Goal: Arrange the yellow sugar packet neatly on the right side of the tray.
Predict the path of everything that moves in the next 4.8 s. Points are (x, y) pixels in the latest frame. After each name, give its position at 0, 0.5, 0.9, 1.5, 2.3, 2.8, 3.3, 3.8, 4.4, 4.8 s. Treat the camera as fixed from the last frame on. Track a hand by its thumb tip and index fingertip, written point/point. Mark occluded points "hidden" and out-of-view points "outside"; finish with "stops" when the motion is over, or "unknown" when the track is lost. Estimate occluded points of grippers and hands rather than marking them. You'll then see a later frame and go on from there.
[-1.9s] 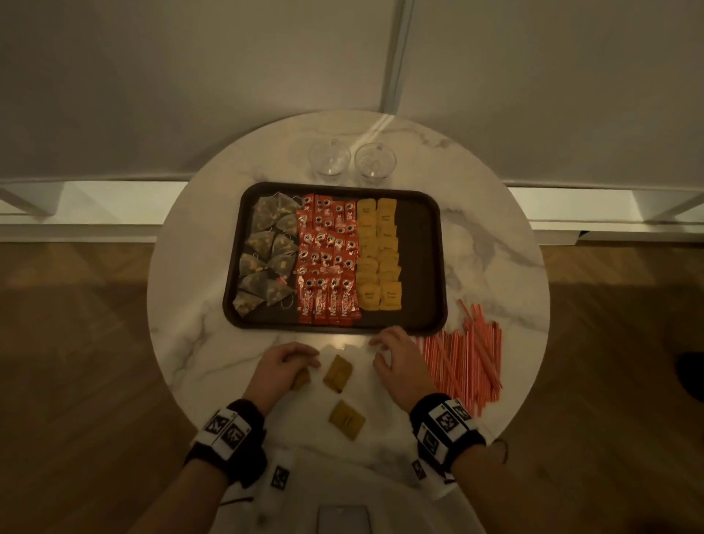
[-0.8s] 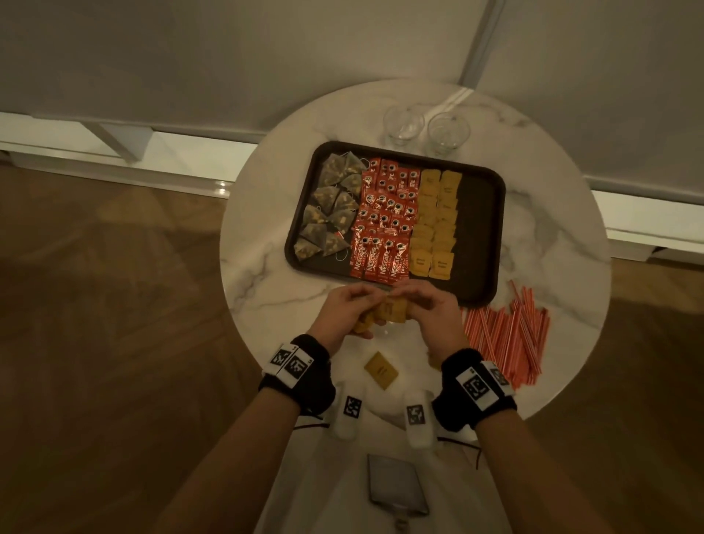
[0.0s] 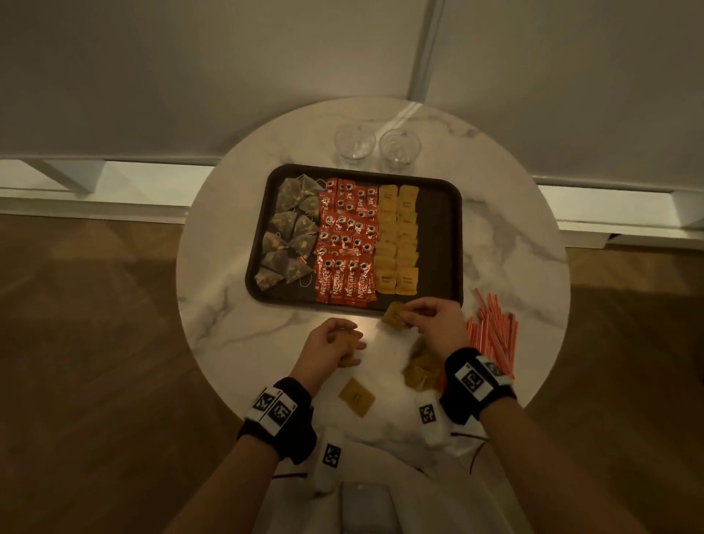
yellow sugar packet: (396, 315) (387, 290) (386, 287) (386, 287) (386, 287) (386, 287) (386, 287) hidden hidden hidden
yellow sugar packet: (348, 346) (338, 331) (361, 324) (379, 331) (413, 344) (412, 289) (409, 285) stops
yellow sugar packet: (356, 397) (356, 397) (356, 397) (356, 397) (360, 351) (371, 331) (391, 299) (392, 289) (386, 297) (388, 291)
left hand: (353, 344)/(356, 329) (346, 331)/(343, 326) (355, 327)/(357, 310) (365, 314)/(372, 320) (362, 362)/(361, 351) (368, 327)/(369, 326) (394, 294)/(399, 288) (395, 279)/(397, 275) (387, 284)/(387, 281) (398, 291)/(398, 286)
right hand: (402, 314)/(402, 308) (387, 285)/(390, 280) (384, 298)/(382, 299) (388, 338)/(386, 333) (421, 354)/(422, 345) (418, 295)/(419, 292) (408, 286)/(420, 286) (408, 280)/(417, 280) (417, 295)/(416, 299) (464, 327)/(459, 331)

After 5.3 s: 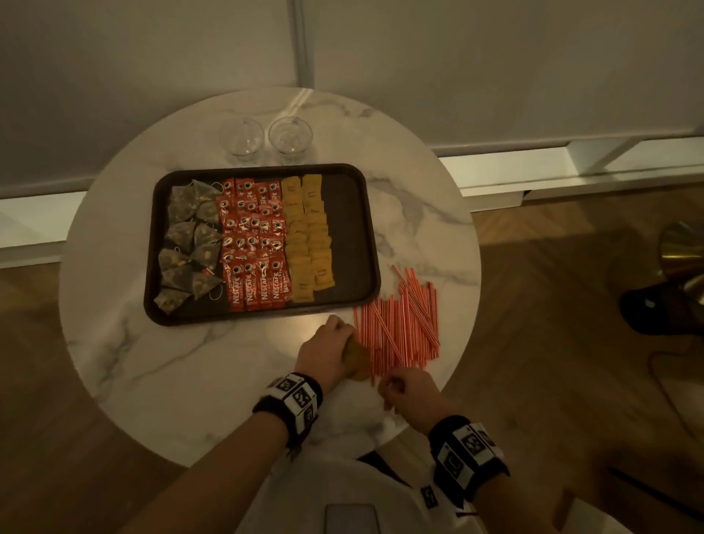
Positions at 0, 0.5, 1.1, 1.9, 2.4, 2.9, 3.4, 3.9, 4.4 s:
bunch of yellow sugar packets: (355, 359) (317, 359) (292, 356) (270, 369) (253, 368) (289, 333) (301, 324) (284, 303) (275, 297)
yellow sugar packet: hidden hidden (313, 342) (340, 331) (326, 286) (323, 285) (323, 280) (316, 273) (316, 273)
left hand: (358, 366)/(355, 338) (327, 361)/(324, 354) (304, 361)/(302, 349) (285, 360)/(281, 365) (260, 368)/(261, 359) (294, 326)/(295, 298) (297, 327)/(302, 279) (297, 291)/(294, 295) (282, 297)/(288, 290)
right hand: (383, 386)/(379, 393) (347, 371)/(348, 383) (319, 351)/(319, 351) (348, 330)/(346, 322) (328, 283)/(331, 280) (323, 282)/(332, 276) (319, 273)/(334, 272) (296, 297)/(292, 298) (315, 299)/(319, 293)

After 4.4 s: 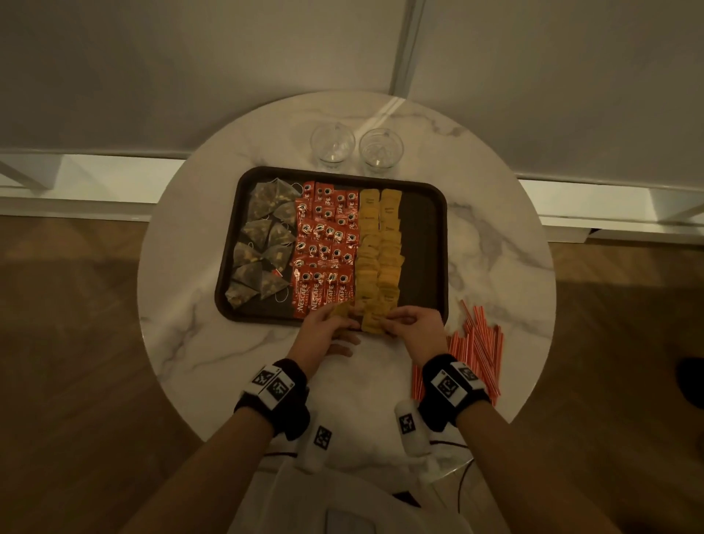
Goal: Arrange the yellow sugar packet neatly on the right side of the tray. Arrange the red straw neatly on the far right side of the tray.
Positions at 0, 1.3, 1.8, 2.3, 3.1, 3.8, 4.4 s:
bunch of yellow sugar packets: (342, 314) (347, 334) (351, 336) (380, 318) (364, 309) stops
yellow sugar packet: (374, 320) (398, 319) (389, 309) stops
bundle of red straws: hidden hidden hidden hidden hidden (451, 380) (424, 416)
pile of red straws: (473, 352) (473, 352) (473, 352) (473, 352) (473, 373) (491, 379) (506, 399)
left hand: (351, 317)/(357, 310) (351, 320)/(357, 317) (358, 329)/(358, 327) (385, 312)/(384, 309) (462, 368)/(423, 367) (460, 374)/(448, 376) (437, 400)/(446, 412)
right hand: (381, 324)/(387, 319) (400, 326)/(406, 323) (389, 314)/(398, 314) (447, 315)/(446, 326) (500, 372)/(502, 373) (500, 388)/(497, 387) (480, 400)/(474, 369)

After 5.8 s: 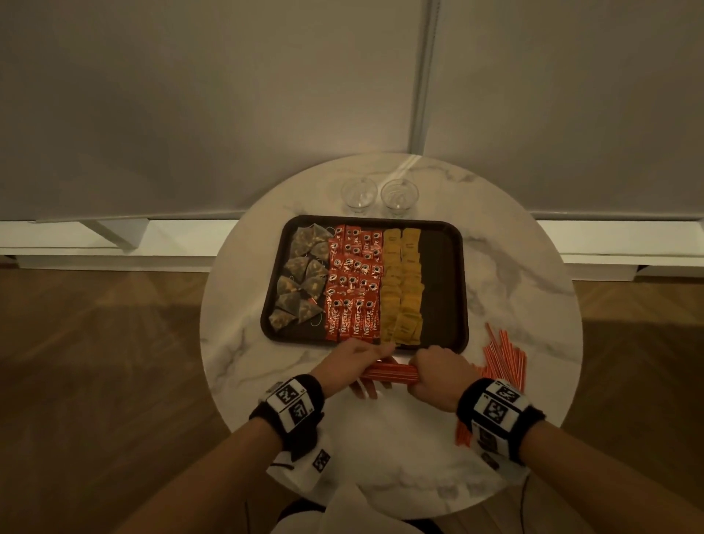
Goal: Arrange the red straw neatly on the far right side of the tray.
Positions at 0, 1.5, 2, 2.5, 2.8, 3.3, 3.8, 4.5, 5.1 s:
bundle of red straws: (389, 373) (397, 319) (409, 298) (414, 283) (426, 279) (427, 277) (436, 252) (431, 252) (439, 256)
left hand: (392, 345)/(396, 366) (399, 303)/(396, 312) (399, 278)/(399, 290) (395, 259)/(402, 267) (408, 253)/(413, 263) (434, 241)/(425, 253) (397, 225)/(404, 234) (413, 256)/(418, 246) (437, 274)/(443, 249)
right hand: (407, 381)/(416, 385) (386, 331)/(401, 321) (416, 262)/(413, 282) (431, 255)/(429, 275) (446, 254)/(432, 264) (410, 275)/(412, 278) (429, 253)/(433, 255) (437, 258)/(444, 261) (542, 351)/(539, 345)

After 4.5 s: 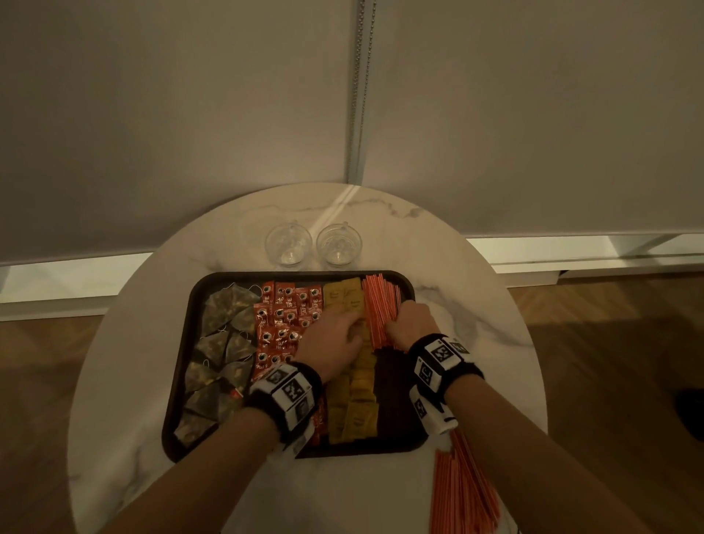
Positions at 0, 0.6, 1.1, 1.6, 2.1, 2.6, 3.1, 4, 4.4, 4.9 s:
bundle of red straws: hidden hidden hidden hidden hidden (443, 465) (407, 501) (347, 491) (330, 485) (315, 481)
pile of red straws: (463, 490) (463, 490) (459, 478) (450, 478) (457, 476) (468, 492) outside outside stops
left hand: (361, 329)/(366, 312) (391, 341)/(395, 307) (454, 508)/(429, 504) (487, 485)/(450, 479) (464, 485)/(439, 470) (441, 477)/(423, 463) (420, 511)/(409, 498) (361, 515)/(364, 498) (340, 493)/(339, 495) (320, 494)/(320, 481)
right hand: (389, 320)/(397, 322) (512, 429)/(508, 420) (498, 475)/(492, 476) (494, 501)/(472, 488) (499, 505)/(481, 505) (510, 494)/(500, 498) (457, 514)/(427, 453) (367, 497)/(384, 493) (345, 491)/(362, 494) (329, 480)/(341, 483)

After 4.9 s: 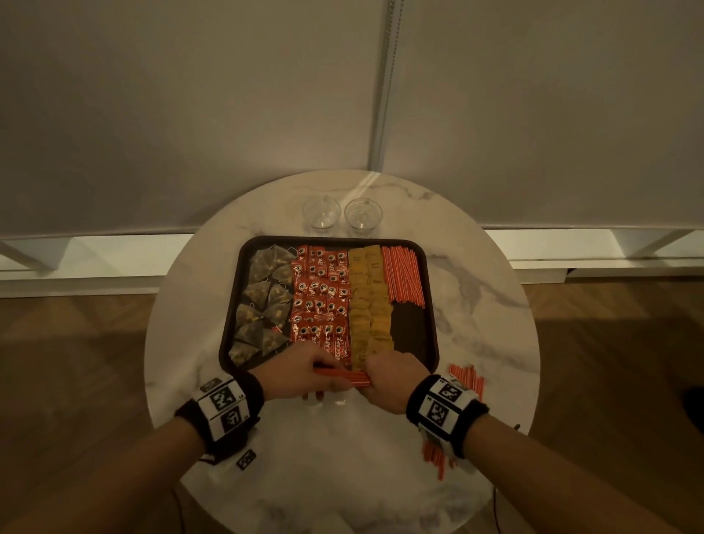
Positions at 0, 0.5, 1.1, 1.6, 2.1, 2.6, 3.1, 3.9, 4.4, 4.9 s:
bundle of red straws: (345, 377) (361, 357) (385, 379) (401, 403) (401, 376) (402, 360) (411, 361) (399, 333) stops
left hand: (351, 381)/(349, 380) (382, 358)/(383, 360) (403, 386)/(402, 383) (410, 395)/(407, 398) (391, 365)/(390, 368) (401, 325)/(397, 345) (420, 319)/(405, 335) (365, 363)/(372, 370) (397, 375)/(398, 377) (399, 365)/(397, 372)
right hand: (356, 377)/(365, 380) (367, 390)/(365, 381) (371, 407)/(388, 412) (395, 432)/(398, 425) (405, 384)/(417, 390) (411, 342)/(403, 369) (394, 355)/(394, 362) (397, 333)/(403, 337) (431, 339)/(427, 333) (506, 450)/(495, 448)

